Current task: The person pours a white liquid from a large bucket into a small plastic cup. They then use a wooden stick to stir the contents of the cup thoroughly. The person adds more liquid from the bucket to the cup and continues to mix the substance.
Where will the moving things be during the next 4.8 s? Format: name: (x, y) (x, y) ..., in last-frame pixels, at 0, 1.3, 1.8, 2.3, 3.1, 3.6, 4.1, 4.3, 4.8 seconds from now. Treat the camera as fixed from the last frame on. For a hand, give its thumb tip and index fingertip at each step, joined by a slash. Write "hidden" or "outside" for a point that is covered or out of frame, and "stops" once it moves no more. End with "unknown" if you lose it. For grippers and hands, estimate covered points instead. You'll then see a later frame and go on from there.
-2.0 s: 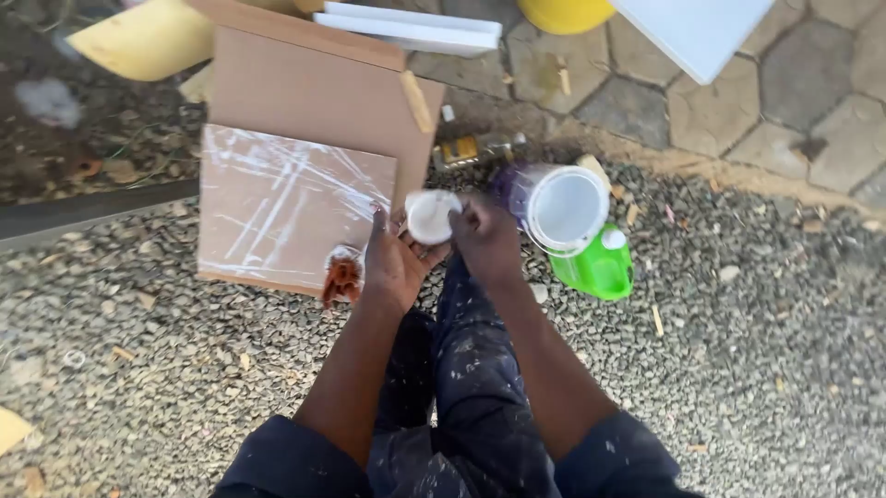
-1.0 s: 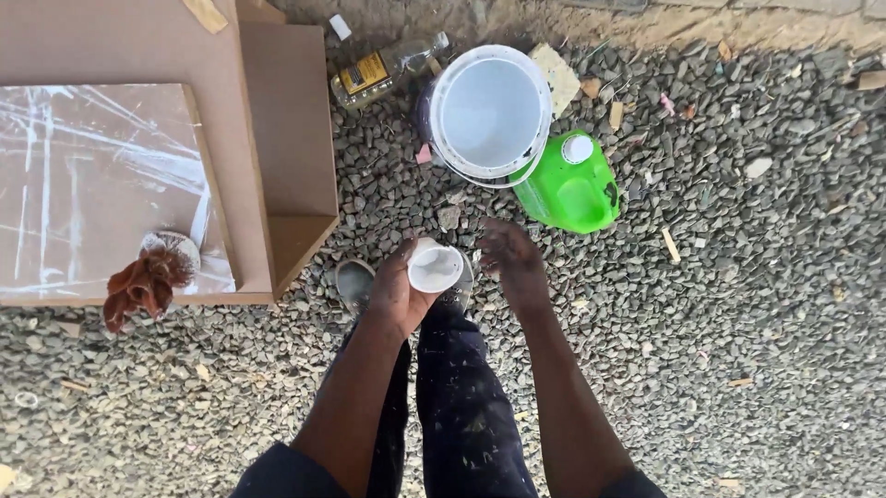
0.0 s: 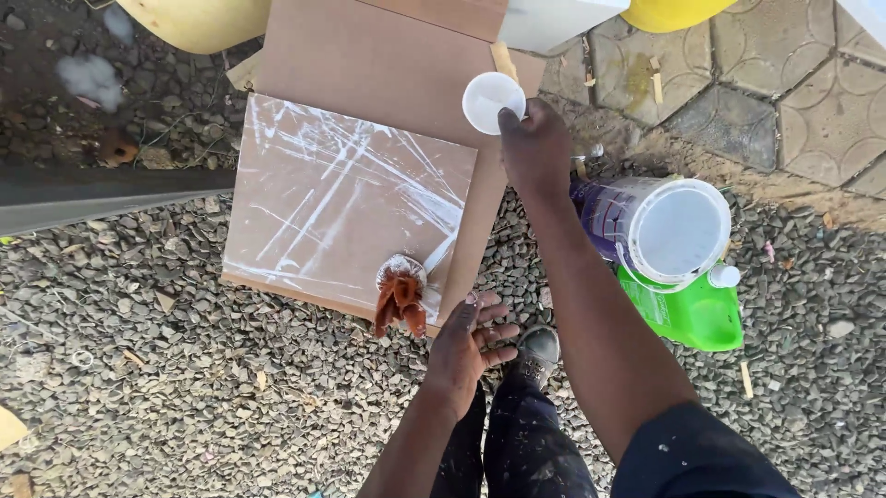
small white plastic cup: (493, 104) (473, 108) stops
green plastic jug: (689, 310) (688, 355) (726, 360) (730, 362) (722, 354) (703, 376) (710, 382) (713, 381) (743, 357)
white jug cap: (724, 277) hidden (776, 348) (778, 371) (773, 351) (742, 335) (756, 330) (763, 329) (840, 323)
left hand: (471, 299)/(496, 297) (668, 352)/(674, 340) (727, 358)/(707, 355) (734, 361)/(721, 356) (721, 336)/(706, 325) (688, 322)/(676, 314) (685, 323)/(676, 320) (691, 320)/(680, 319) (756, 318)/(733, 315)
right hand: (509, 115)/(501, 127) (721, 365)/(713, 352) (763, 373)/(758, 352) (752, 387)/(743, 361) (752, 347)/(744, 328) (719, 314)/(724, 318) (713, 314)/(723, 314) (716, 317)/(725, 316) (768, 343)/(758, 337)

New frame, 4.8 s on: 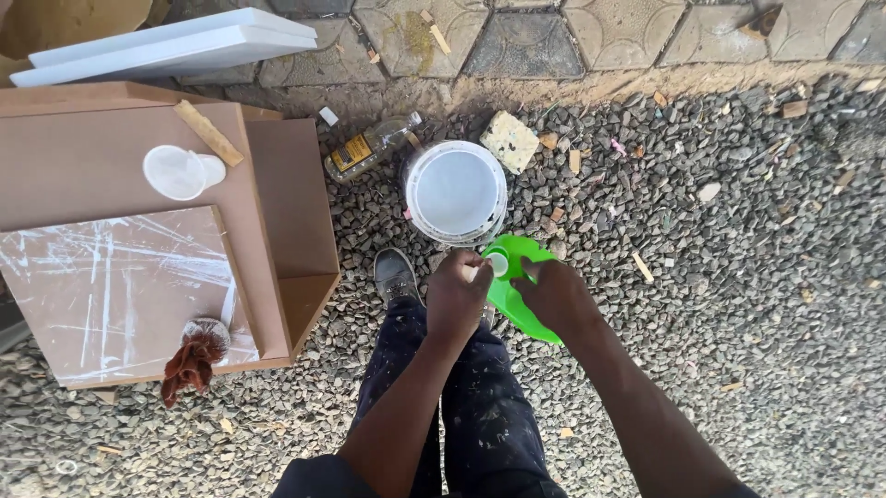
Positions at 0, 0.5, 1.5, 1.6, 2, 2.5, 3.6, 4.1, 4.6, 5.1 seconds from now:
green plastic jug: (523, 286) (560, 246) (559, 249) (561, 248) (569, 250) (578, 173) (565, 168) stops
white jug cap: (496, 264) (551, 246) (573, 241) (565, 241) (589, 229) (615, 154) (607, 138) stops
purple bucket with white rim: (457, 192) (457, 192) (457, 192) (457, 192) (457, 192) (457, 192) (443, 204) (428, 229) (462, 239) (448, 248)
left hand: (488, 263)/(481, 262) (540, 251)/(541, 241) (553, 257)/(556, 225) (549, 258)/(548, 231) (561, 259)/(573, 219) (505, 228)/(501, 219) (398, 216)/(385, 207) (381, 263)/(373, 249) (413, 260)/(406, 248) (394, 276)/(395, 264)
right hand: (519, 274)/(529, 265) (548, 256)/(554, 276) (560, 255)/(549, 265) (558, 254)/(550, 264) (567, 258)/(555, 257) (582, 191)/(584, 188) (492, 238)/(493, 202) (487, 254)/(482, 214) (514, 275)/(517, 236) (505, 274)/(504, 240)

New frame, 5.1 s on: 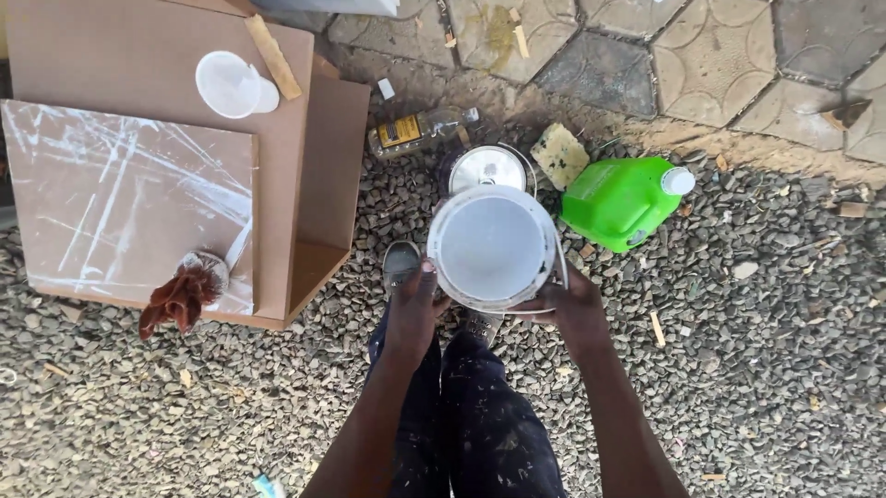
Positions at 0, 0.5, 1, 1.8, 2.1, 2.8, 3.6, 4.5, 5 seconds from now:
small white plastic cup: (235, 86) (235, 86) (235, 86) (235, 86) (235, 86) (235, 86) (241, 89) (430, 158) (471, 183)
purple bucket with white rim: (491, 248) (505, 239) (517, 248) (500, 238) (511, 238) (534, 237) (498, 191) (499, 197) (544, 249)
left hand: (431, 259)/(429, 249) (454, 248)/(447, 239) (454, 258)/(455, 249) (435, 240)/(438, 238) (450, 240)/(449, 245) (476, 239)/(475, 242) (245, 107)/(226, 99) (426, 167)/(433, 173) (464, 191)/(472, 202)
right hand: (546, 292)/(551, 256) (553, 290)/(561, 258) (564, 302)/(572, 270) (536, 291)/(547, 264) (543, 293)/(556, 270) (566, 294)/(580, 272) (529, 244)/(537, 214) (522, 234)/(545, 202) (578, 312)/(617, 253)

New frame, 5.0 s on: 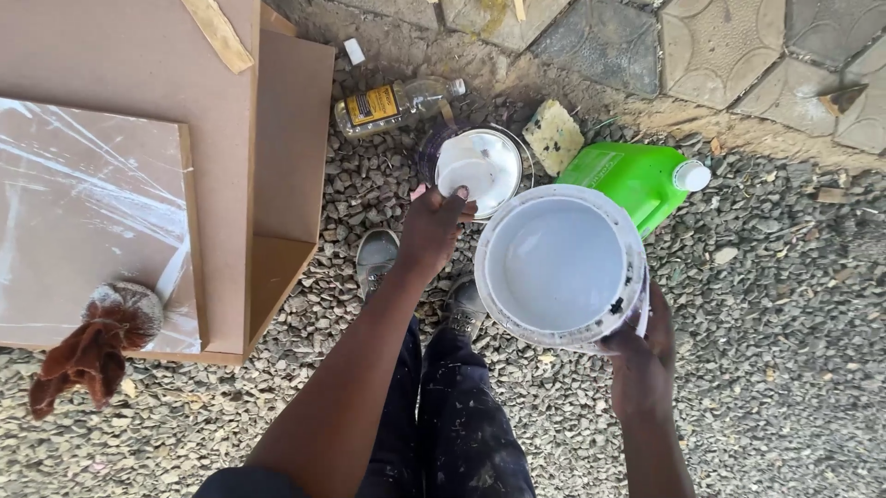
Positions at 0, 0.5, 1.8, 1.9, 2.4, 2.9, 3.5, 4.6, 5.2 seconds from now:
small white plastic cup: (469, 180) (492, 189) (509, 194) stops
purple bucket with white rim: (561, 266) (581, 271) (601, 260) (602, 259) (600, 260) (601, 257) (604, 257) (610, 253) (613, 254)
left hand: (462, 191)/(470, 201) (487, 208)/(490, 228) (488, 217)/(504, 222) stops
right hand: (606, 347)/(644, 270) (627, 364)/(703, 305) (642, 359)/(739, 306) (646, 359)/(741, 306) (644, 353)/(738, 305) (647, 354)/(744, 308) (647, 356)/(750, 314) (657, 352)/(754, 311) (657, 352)/(749, 313)

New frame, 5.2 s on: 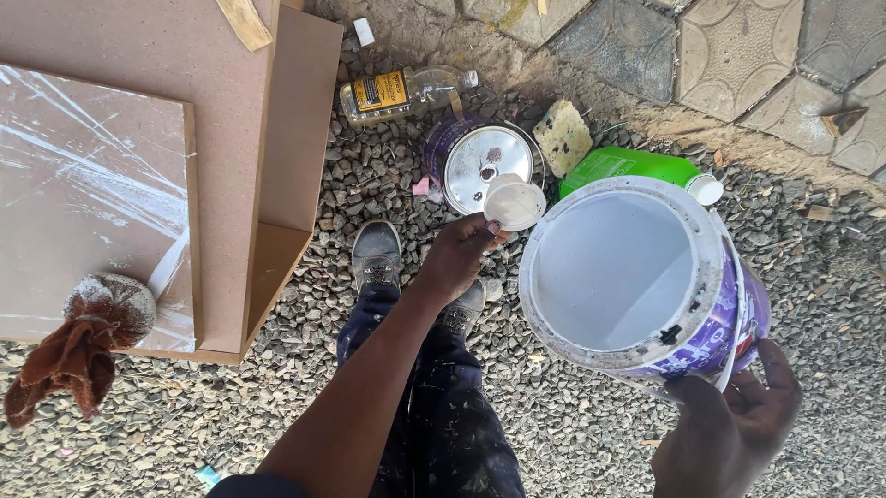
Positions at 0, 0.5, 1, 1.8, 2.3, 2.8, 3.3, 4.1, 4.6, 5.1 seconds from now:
small white plastic cup: (514, 203) (495, 180) (407, 165) (409, 144) (372, 200) (344, 215) (371, 245) (352, 364) outside hidden
purple bucket with white rim: (638, 279) (598, 260) (563, 204) (507, 6) (498, 3) stops
flat wooden stick: (244, 24) (244, 24) (244, 24) (244, 24) (244, 24) (283, 3) (482, 258) (544, 353) outside hidden
left hand: (497, 228)/(513, 227) (478, 208)/(496, 223) (403, 201)/(430, 207) (402, 173)/(426, 175) (328, 185)/(363, 174) (301, 191)/(324, 173) (318, 207)/(344, 196) (279, 338)/(326, 310) (170, 465)/(250, 497) unknown
right hand: (672, 380)/(766, 345) (628, 349)/(693, 306) (606, 289)/(614, 265) (519, 78)/(528, 68) (367, 156)/(347, 146) (292, 63)/(306, 38) (480, 267)/(499, 242) (527, 392)/(521, 355) outside unknown

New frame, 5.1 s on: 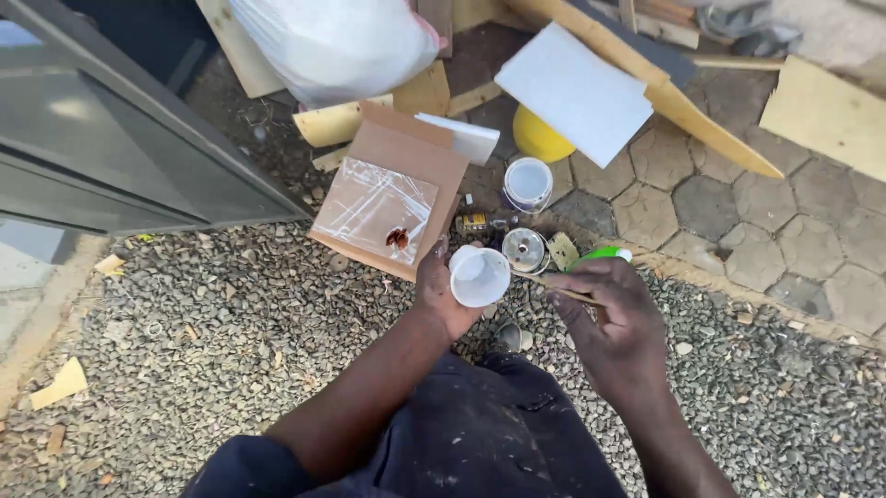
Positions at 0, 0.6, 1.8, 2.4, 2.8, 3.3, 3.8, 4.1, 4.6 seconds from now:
small white plastic cup: (479, 275) (490, 284) (502, 296) (501, 297) (496, 295) (495, 288) (504, 294) stops
flat wooden stick: (554, 286) (497, 315) (513, 323) (516, 322) (518, 309) (502, 304) (525, 302) (530, 303) (508, 303)
left hand: (444, 241)/(478, 240) (452, 248)/(491, 253) (472, 262)/(507, 263) (470, 260)/(504, 263) (463, 260)/(497, 261) (467, 252)/(498, 255) (474, 262)/(507, 266) (477, 262)/(510, 270) (478, 256)/(510, 264)
right hand: (554, 287)/(559, 272) (515, 324)/(505, 319) (519, 325)/(512, 318) (516, 321)/(509, 309) (518, 316)/(507, 307) (510, 319)/(500, 315) (520, 304)/(519, 293) (527, 304)/(523, 292) (516, 312)/(511, 307)

